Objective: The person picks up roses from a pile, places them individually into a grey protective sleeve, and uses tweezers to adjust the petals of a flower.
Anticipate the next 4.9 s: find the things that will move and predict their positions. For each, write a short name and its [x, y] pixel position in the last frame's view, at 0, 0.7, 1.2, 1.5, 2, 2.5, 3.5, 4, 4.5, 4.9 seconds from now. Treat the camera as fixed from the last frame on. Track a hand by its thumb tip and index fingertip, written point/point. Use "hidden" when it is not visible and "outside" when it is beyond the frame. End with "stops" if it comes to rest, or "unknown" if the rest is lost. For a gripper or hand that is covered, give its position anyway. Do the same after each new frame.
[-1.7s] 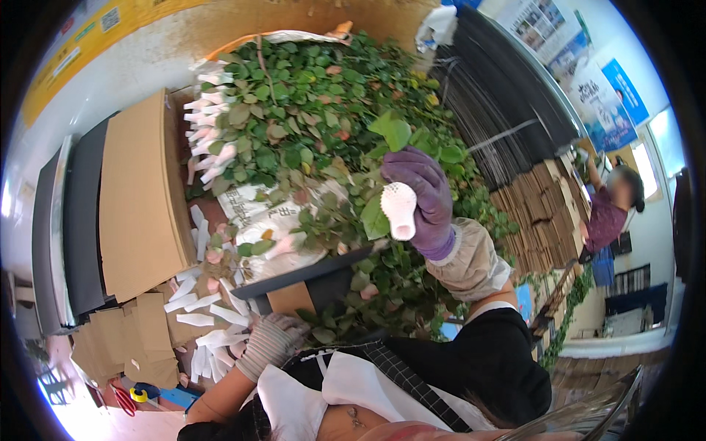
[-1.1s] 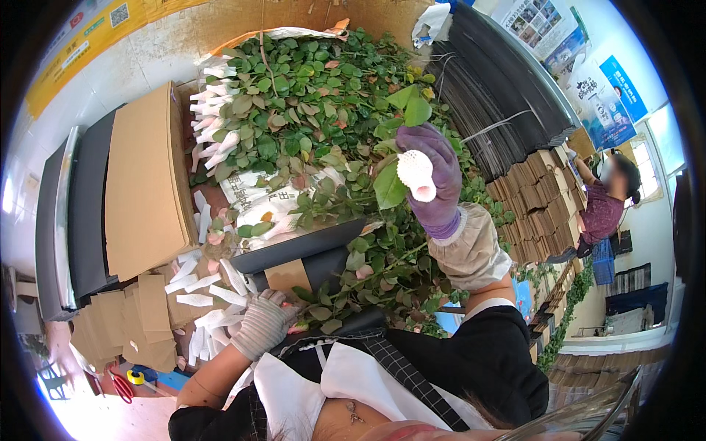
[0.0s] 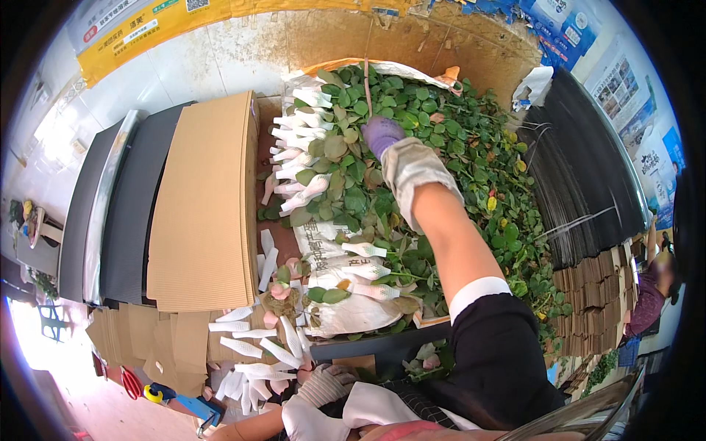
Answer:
pink rose with leafy stem: hidden hidden [375, 202] [621, 168] [631, 252] [516, 316] [366, 356] [356, 364] stops
white foam bud net: hidden hidden [341, 243] [665, 239] hidden [523, 328] [341, 365] [293, 365] hidden hidden
left hand: [347, 386]/[355, 380] [338, 386]/[352, 382] [336, 384]/[350, 379] [336, 379]/[345, 370] [350, 385]/[349, 373] [345, 385]/[347, 373] [343, 390]/[348, 383] [277, 370]/[268, 365] [340, 390]/[356, 381] [343, 387]/[343, 366]
right hand: [366, 126]/[375, 131] [360, 105]/[352, 99] [370, 212]/[369, 213] [620, 187]/[635, 169] [667, 275]/[673, 263] [520, 309]/[532, 295] [381, 363]/[365, 357] [375, 366]/[365, 359] [383, 363]/[362, 355] [380, 369]/[363, 361]

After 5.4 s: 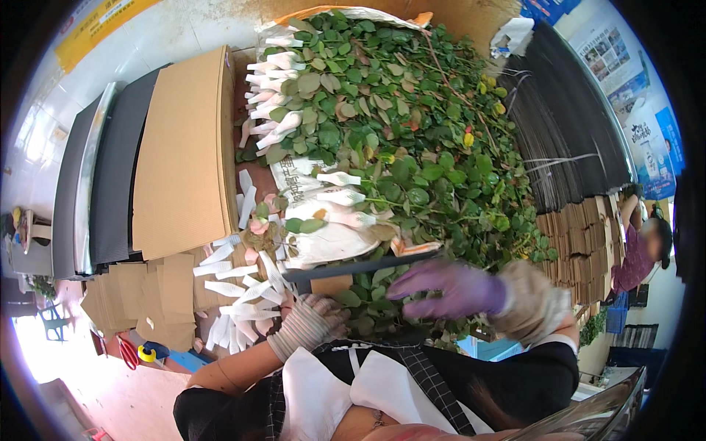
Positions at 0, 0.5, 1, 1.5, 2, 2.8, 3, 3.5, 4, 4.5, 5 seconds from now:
pink rose with leafy stem: hidden hidden [574, 100] [622, 255] [534, 270] [528, 304] [363, 282] [351, 294] [325, 292] [342, 280] [340, 283]
white foam bud net: hidden hidden [640, 136] [615, 183] [553, 257] [479, 289] [335, 286] hidden hidden hidden hidden
left hand: [338, 330]/[343, 314] [331, 326]/[333, 317] [328, 320]/[338, 315] [336, 320]/[339, 308] [340, 322]/[337, 309] [339, 325]/[332, 313] [345, 329]/[341, 318] [316, 294]/[316, 289] [288, 301]/[284, 298] [316, 325]/[311, 302] [324, 322]/[324, 303]
right hand: [409, 315]/[389, 293] [322, 71]/[320, 65] [602, 107]/[609, 96] [670, 265]/[673, 259] [554, 284]/[556, 250] [526, 320]/[515, 290] [377, 289]/[358, 280] [354, 287]/[352, 283] [336, 293]/[326, 286] [361, 281]/[345, 274] [359, 282]/[340, 275]

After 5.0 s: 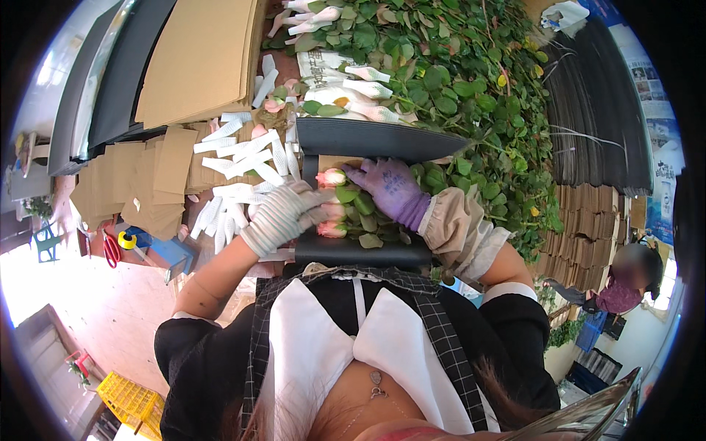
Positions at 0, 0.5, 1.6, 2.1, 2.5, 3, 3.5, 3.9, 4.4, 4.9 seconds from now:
pink rose with leafy stem: hidden hidden outside [599, 36] [574, 148] [616, 207] [664, 256] [376, 168] [360, 162] [351, 162]
white foam bud net: hidden hidden hidden hidden [537, 195] [576, 223] [424, 183] [345, 170] [339, 163] [243, 145]
left hand: [324, 214]/[328, 192] [338, 227]/[341, 189] [331, 218]/[344, 208] [334, 220]/[343, 197] [335, 214]/[338, 184] [340, 213]/[343, 185] [344, 214]/[349, 188] [348, 216]/[347, 196] [311, 172]/[314, 158] [231, 156]/[221, 147]
right hand: [368, 180]/[349, 169] [360, 185]/[351, 173] outside [600, 54]/[613, 51] [549, 196]/[566, 172] [578, 220]/[592, 189] unknown

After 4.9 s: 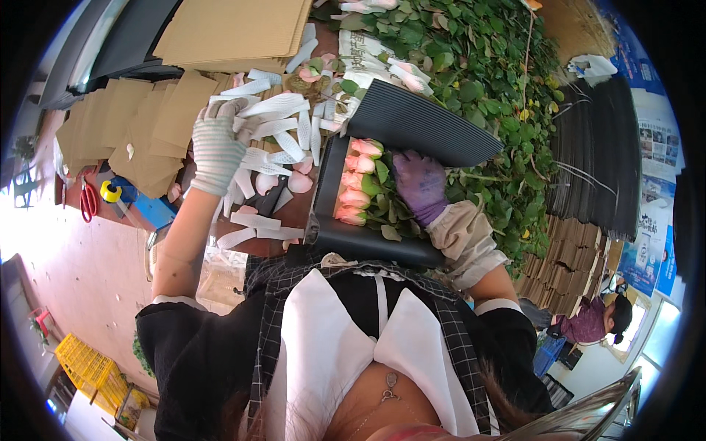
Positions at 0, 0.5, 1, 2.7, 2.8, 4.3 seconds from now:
pink rose with leafy stem: [377, 151] [376, 152] [435, 157] [371, 152] [371, 152] hidden
dark grey corrugated wrapping sheet: [414, 135] [414, 135] [414, 135] [414, 135] [414, 135] [383, 161]
left hand: [254, 116]/[245, 103] [367, 190]/[367, 162] [366, 195]/[364, 165] [330, 166]/[331, 151] [330, 167]/[331, 153] [292, 134]/[288, 123]
right hand: [401, 167]/[394, 152] [397, 163]/[393, 151] [434, 172]/[441, 156] [496, 240]/[492, 223] [499, 232]/[494, 213] [360, 216]/[352, 169]

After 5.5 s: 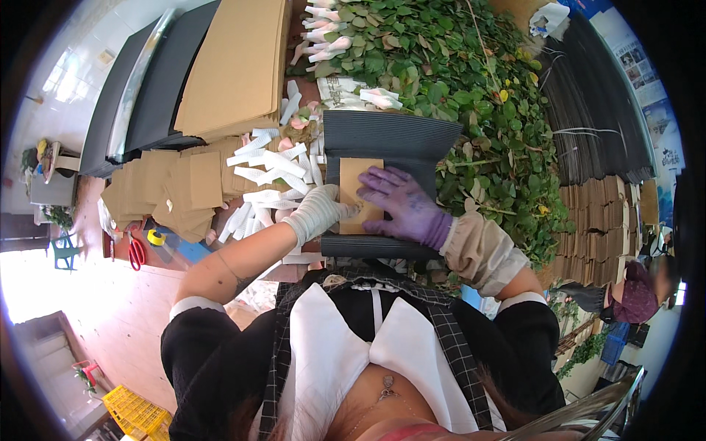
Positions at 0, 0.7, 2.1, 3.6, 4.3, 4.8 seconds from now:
pink rose with leafy stem: hidden hidden hidden [423, 46] [634, 138] [489, 87]
white foam bud net: hidden hidden hidden [394, 58] [438, 75] [501, 109]
pinkish sack string: [481, 44] [481, 44] [583, 85] hidden [503, 4] [503, 4]
left hand: [358, 206]/[349, 205] [363, 212]/[377, 187] [361, 206]/[378, 189] [367, 214]/[381, 201] [364, 215]/[379, 184] [361, 231]/[377, 182]
right hand: [371, 220]/[367, 190] [488, 59]/[478, 53] [611, 136]/[614, 142] [418, 40]/[412, 36] unknown

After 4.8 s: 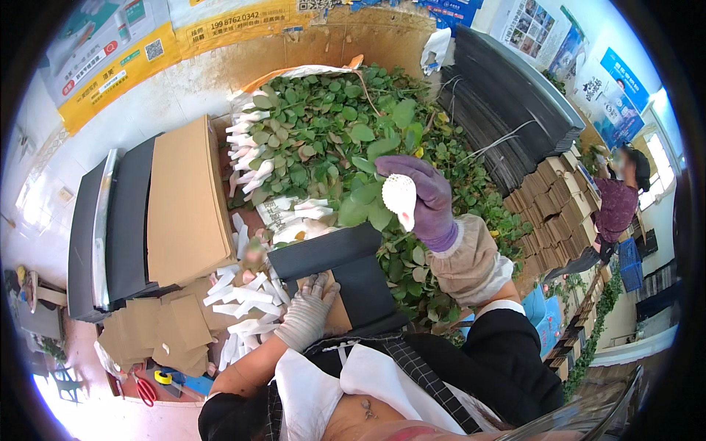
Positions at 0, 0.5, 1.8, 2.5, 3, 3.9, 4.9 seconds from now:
pink rose with leafy stem: [388, 176] [419, 167] [348, 316] [329, 319] [331, 318] [371, 284] [371, 284]
white foam bud net: [400, 198] [432, 187] [340, 326] [277, 336] hidden hidden hidden
left hand: [335, 331]/[333, 285] [335, 333]/[332, 286] [323, 303]/[325, 297] [270, 342]/[265, 332] [322, 315]/[328, 310] [327, 341]/[333, 331] [334, 329]/[339, 308]
right hand: [393, 189]/[385, 167] [437, 174]/[428, 149] [370, 314]/[371, 312] [362, 327]/[361, 325] [365, 320]/[365, 318] [423, 261]/[417, 254] [377, 117]/[380, 108]

